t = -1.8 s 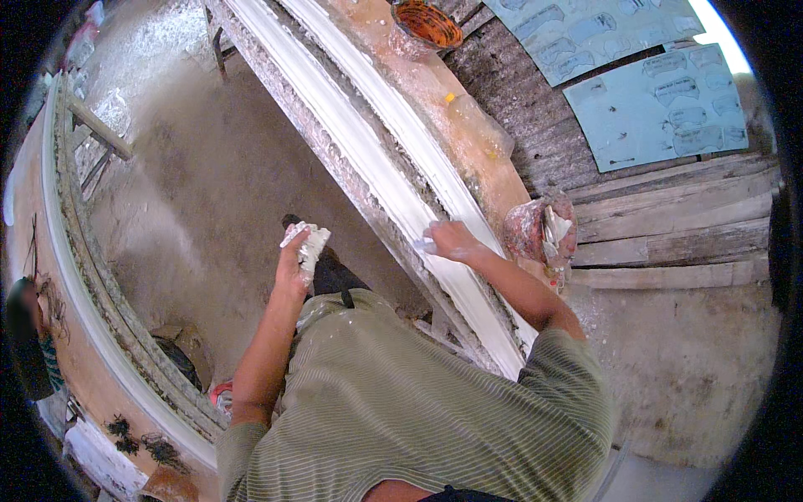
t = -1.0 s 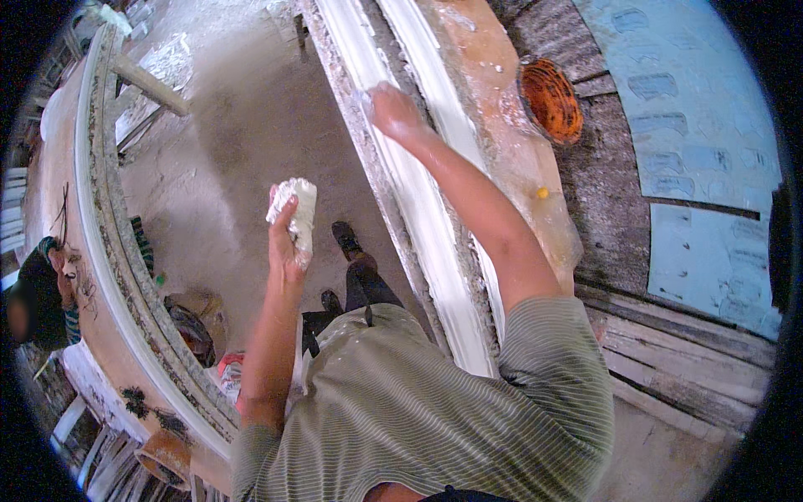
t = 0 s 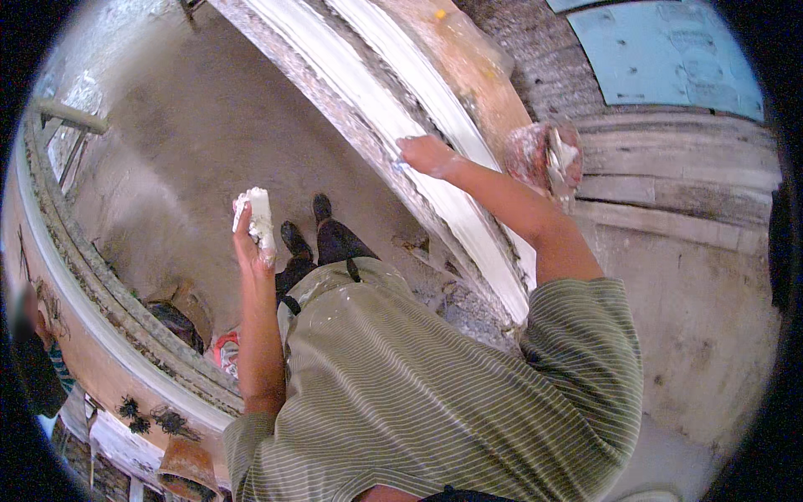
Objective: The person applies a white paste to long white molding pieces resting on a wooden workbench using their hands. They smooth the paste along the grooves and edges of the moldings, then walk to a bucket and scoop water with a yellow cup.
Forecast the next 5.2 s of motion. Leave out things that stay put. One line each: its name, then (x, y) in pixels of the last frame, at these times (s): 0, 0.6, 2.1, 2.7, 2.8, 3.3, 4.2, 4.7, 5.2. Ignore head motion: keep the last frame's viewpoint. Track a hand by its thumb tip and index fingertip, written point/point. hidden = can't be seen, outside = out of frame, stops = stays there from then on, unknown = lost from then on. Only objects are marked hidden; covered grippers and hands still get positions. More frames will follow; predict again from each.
small blue scraper: (399, 159) (504, 307) (393, 150) (442, 216) (456, 238) (507, 315) (483, 322) (487, 300) (445, 239)
lump of white plaster paste: (257, 218) (345, 282) (332, 284) (348, 274) (357, 278) (406, 312) (484, 277) (298, 252) (188, 141)
left hand: (245, 205)/(249, 194) (341, 279)/(339, 263) (329, 286)/(313, 265) (345, 273)/(330, 253) (355, 280)/(340, 259) (402, 309)/(403, 294) (489, 269)/(491, 254) (290, 240)/(296, 225) (177, 124)/(189, 115)
right hand: (405, 155)/(407, 149) (508, 307)/(507, 303) (406, 155)/(397, 145) (448, 214)/(454, 209) (461, 234)/(467, 229) (511, 313)/(511, 310) (482, 324)/(492, 318) (485, 301)/(494, 304) (438, 245)/(449, 248)

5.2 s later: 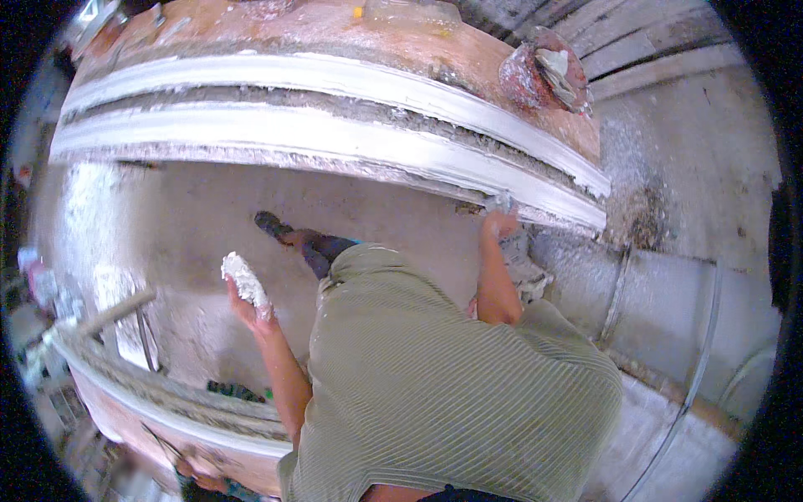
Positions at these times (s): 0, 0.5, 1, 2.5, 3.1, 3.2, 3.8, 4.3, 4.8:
small blue scraper: (502, 202) (411, 190) (258, 161) (37, 200) (146, 53) (156, 35) (112, 60) stops
lump of white plaster paste: (246, 281) (121, 223) (81, 199) (37, 210) (50, 298) (57, 310) hidden hidden hidden
left hand: (227, 278)/(229, 261) (109, 219)/(116, 203) (75, 192)/(84, 185) (32, 211)/(33, 201) (48, 284)/(50, 293) (55, 298)/(56, 308) (69, 334)/(70, 338) (68, 324)/(71, 328) (61, 300)/(65, 303)
right hand: (500, 211)/(510, 207) (395, 191)/(412, 185) (233, 163)/(246, 152) (32, 195)/(26, 199) (130, 56)/(136, 53) (140, 44)/(146, 42) (89, 82)/(99, 75) (83, 82)/(92, 73) (110, 34)/(119, 34)

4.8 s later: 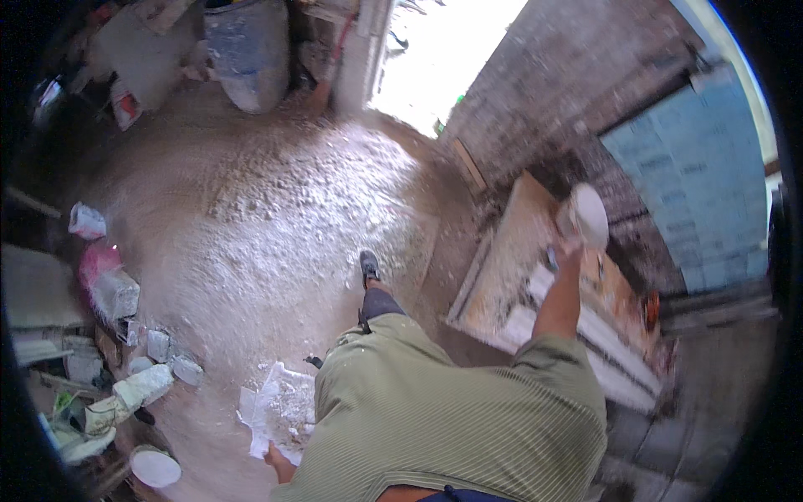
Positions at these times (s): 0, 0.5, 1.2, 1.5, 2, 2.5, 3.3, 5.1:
white and orange bucket: (583, 218) (584, 221) (410, 55) (327, 13) (323, 3) (323, 7) (326, 13) (318, 13)
left hand: (283, 434)/(279, 434) (232, 325)/(228, 327) (199, 152)/(201, 154) (174, 170)/(175, 175) (162, 145)/(165, 150) (152, 111)/(154, 114) (155, 75)/(157, 76) (168, 62)/(170, 65)
right hand: (575, 233)/(567, 229) (562, 239)/(574, 246) (405, 77)/(403, 78) (333, 25)/(334, 25) (312, 18)/(319, 23) (318, 19)/(323, 24) (313, 24)/(315, 28) (309, 16)/(309, 24)

